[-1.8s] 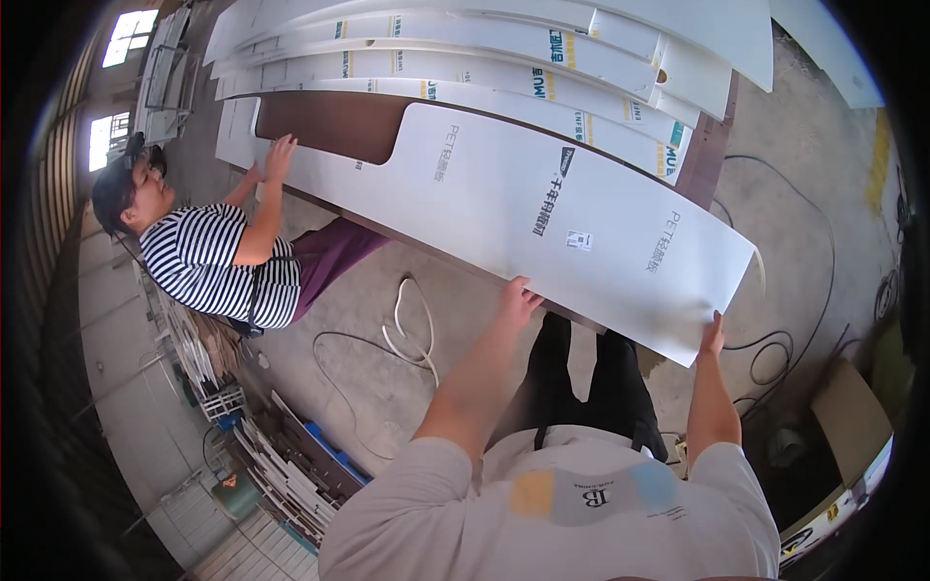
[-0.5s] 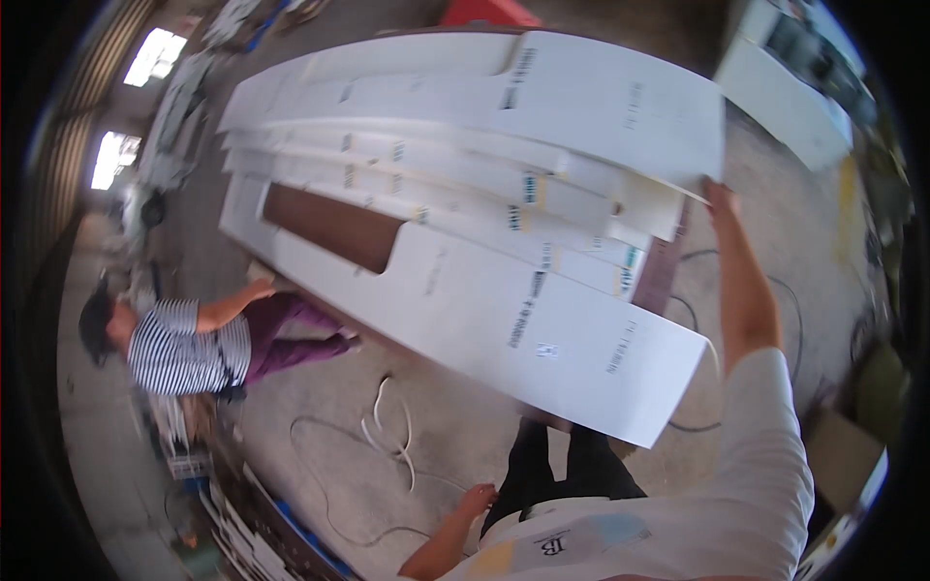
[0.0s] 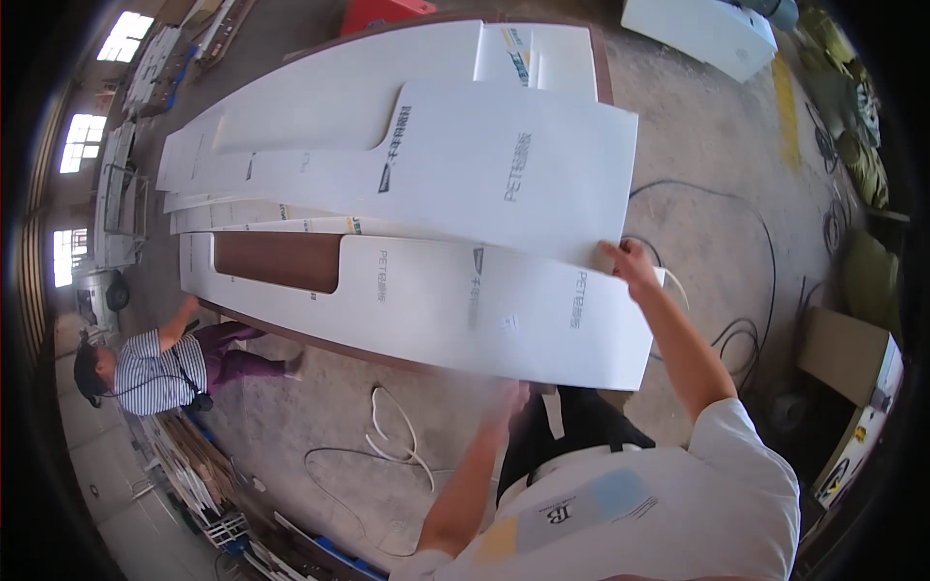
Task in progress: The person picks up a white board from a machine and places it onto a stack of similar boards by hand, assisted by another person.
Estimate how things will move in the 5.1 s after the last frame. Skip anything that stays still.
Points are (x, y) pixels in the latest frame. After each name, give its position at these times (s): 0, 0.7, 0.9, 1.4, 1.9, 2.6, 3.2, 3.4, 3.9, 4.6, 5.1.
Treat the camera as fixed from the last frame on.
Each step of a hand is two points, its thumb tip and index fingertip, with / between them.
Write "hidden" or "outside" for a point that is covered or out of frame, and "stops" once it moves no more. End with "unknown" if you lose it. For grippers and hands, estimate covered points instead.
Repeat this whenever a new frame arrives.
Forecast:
white board with U-shaped notch: (371, 177) (355, 240) (355, 241) (335, 258) (323, 305) (309, 410) (326, 486) (323, 498) (319, 521) outside outside
left hand: (520, 384)/(525, 381) (515, 325)/(534, 317) (515, 326)/(534, 319) (520, 337)/(542, 329) (451, 353)/(472, 343) (355, 446)/(367, 435) (345, 505)/(359, 494) (337, 509)/(351, 500) (327, 523)/(341, 515) (379, 580)/(391, 574) outside
right hand: (611, 243)/(613, 250) (628, 209)/(632, 206) (640, 198)/(640, 207) (614, 257)/(597, 262) (641, 295)/(628, 297) (599, 464)/(598, 458) (517, 561)/(516, 557) (493, 577)/(491, 571) outside outside outside

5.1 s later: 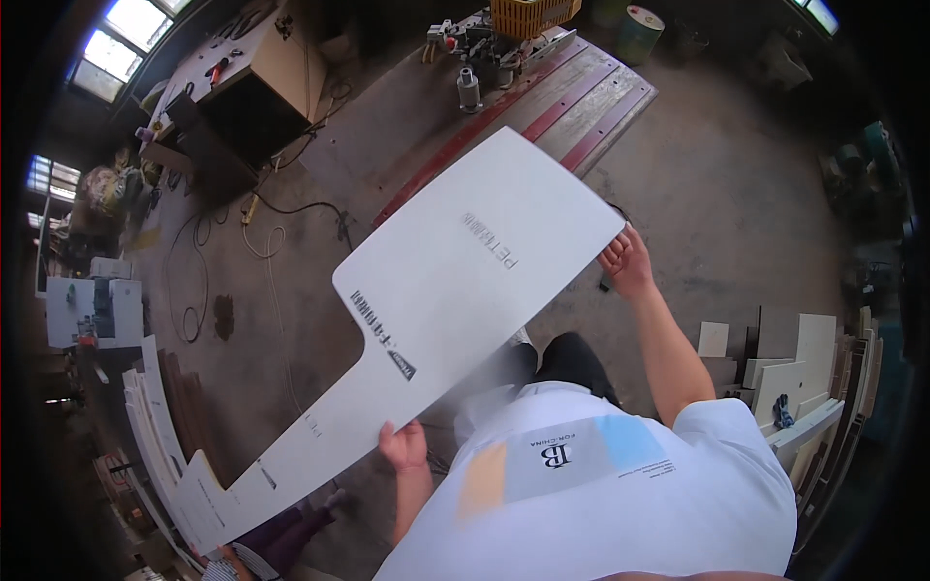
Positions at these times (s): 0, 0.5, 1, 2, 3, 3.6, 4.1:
white board with U-shaped notch: (346, 418) (454, 318) (531, 247) (561, 194) (555, 188) stops
left hand: (388, 423)/(383, 400) (502, 326)/(494, 303) (517, 295)/(510, 277) (613, 186)/(620, 193) (553, 217)/(522, 206) (556, 215)/(526, 207) (559, 212)/(529, 202)
right hand: (616, 228)/(599, 232) (613, 213)/(600, 214) (697, 137)/(681, 138) (678, 126)/(667, 131) outside outside outside

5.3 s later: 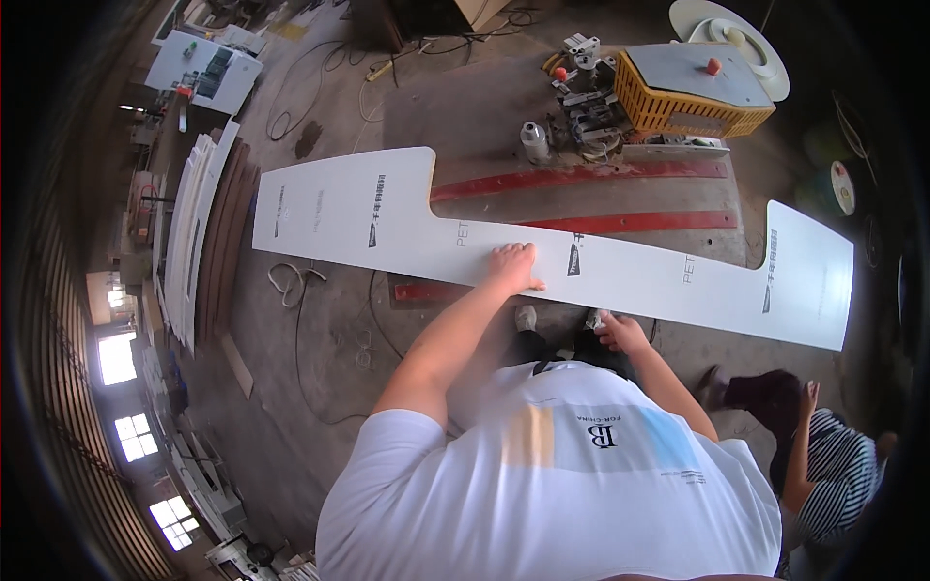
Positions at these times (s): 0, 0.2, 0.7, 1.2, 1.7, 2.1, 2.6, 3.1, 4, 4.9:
white board with U-shaped notch: (545, 261) (553, 262) (554, 256) (531, 258) (501, 262) (470, 258) (503, 260) (562, 264) (634, 268) (591, 264)
left hand: (541, 289)/(528, 258) (544, 288)/(535, 264) (428, 280)/(426, 247) (431, 279)/(426, 249) (443, 292)/(437, 261) (401, 279)/(400, 255) (295, 213)/(284, 204) (329, 211)/(320, 200) (417, 222)/(405, 200) (450, 196)/(447, 172)
right hand: (602, 311)/(601, 323) (614, 294)/(603, 307) (619, 288)/(611, 299) (624, 296)/(615, 307) (653, 319)/(639, 335) (600, 308)/(595, 311) (504, 289)/(507, 298) (615, 318)/(612, 326) (579, 303)/(570, 311) (576, 296)/(565, 313)

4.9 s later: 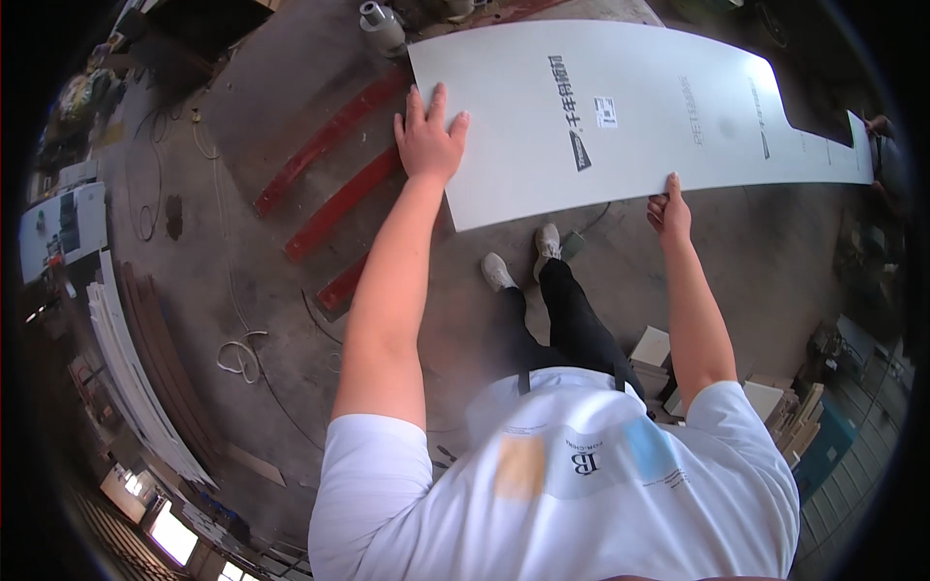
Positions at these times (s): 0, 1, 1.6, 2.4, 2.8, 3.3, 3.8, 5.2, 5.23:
white board with U-shaped notch: (712, 128) (733, 119) (724, 113) (722, 117) (719, 109) stops
left hand: (469, 113)/(445, 83) (463, 111)/(443, 81) (449, 111)/(431, 86) unknown
right hand: (676, 172)/(671, 196) (682, 172)/(673, 190) (716, 161)/(702, 160) (727, 159)/(712, 151) stops

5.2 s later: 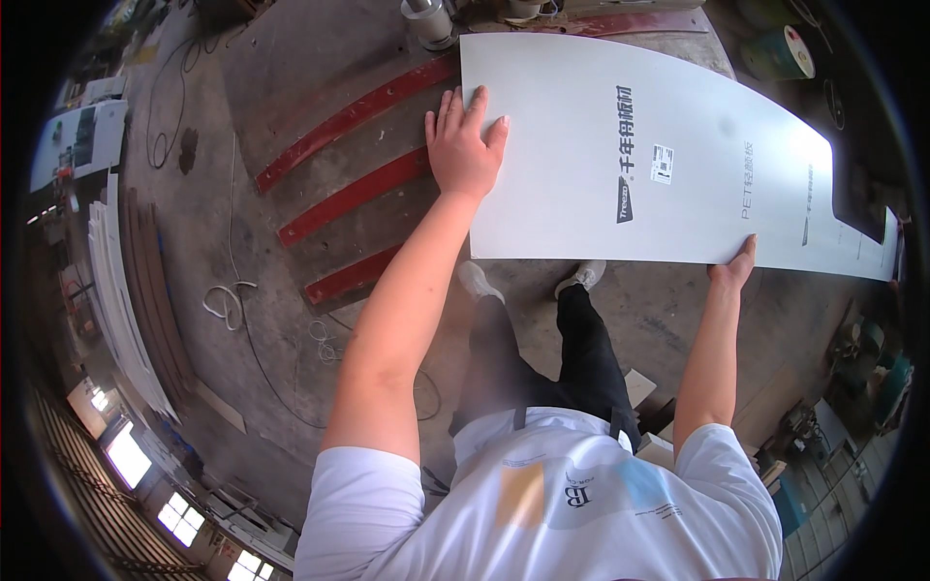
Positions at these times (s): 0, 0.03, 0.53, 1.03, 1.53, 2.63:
left hand: (506, 119)/(484, 87) (505, 119)/(484, 87) (506, 121)/(483, 88) (497, 124)/(474, 91) (488, 123)/(458, 78) (485, 92)/(446, 51)

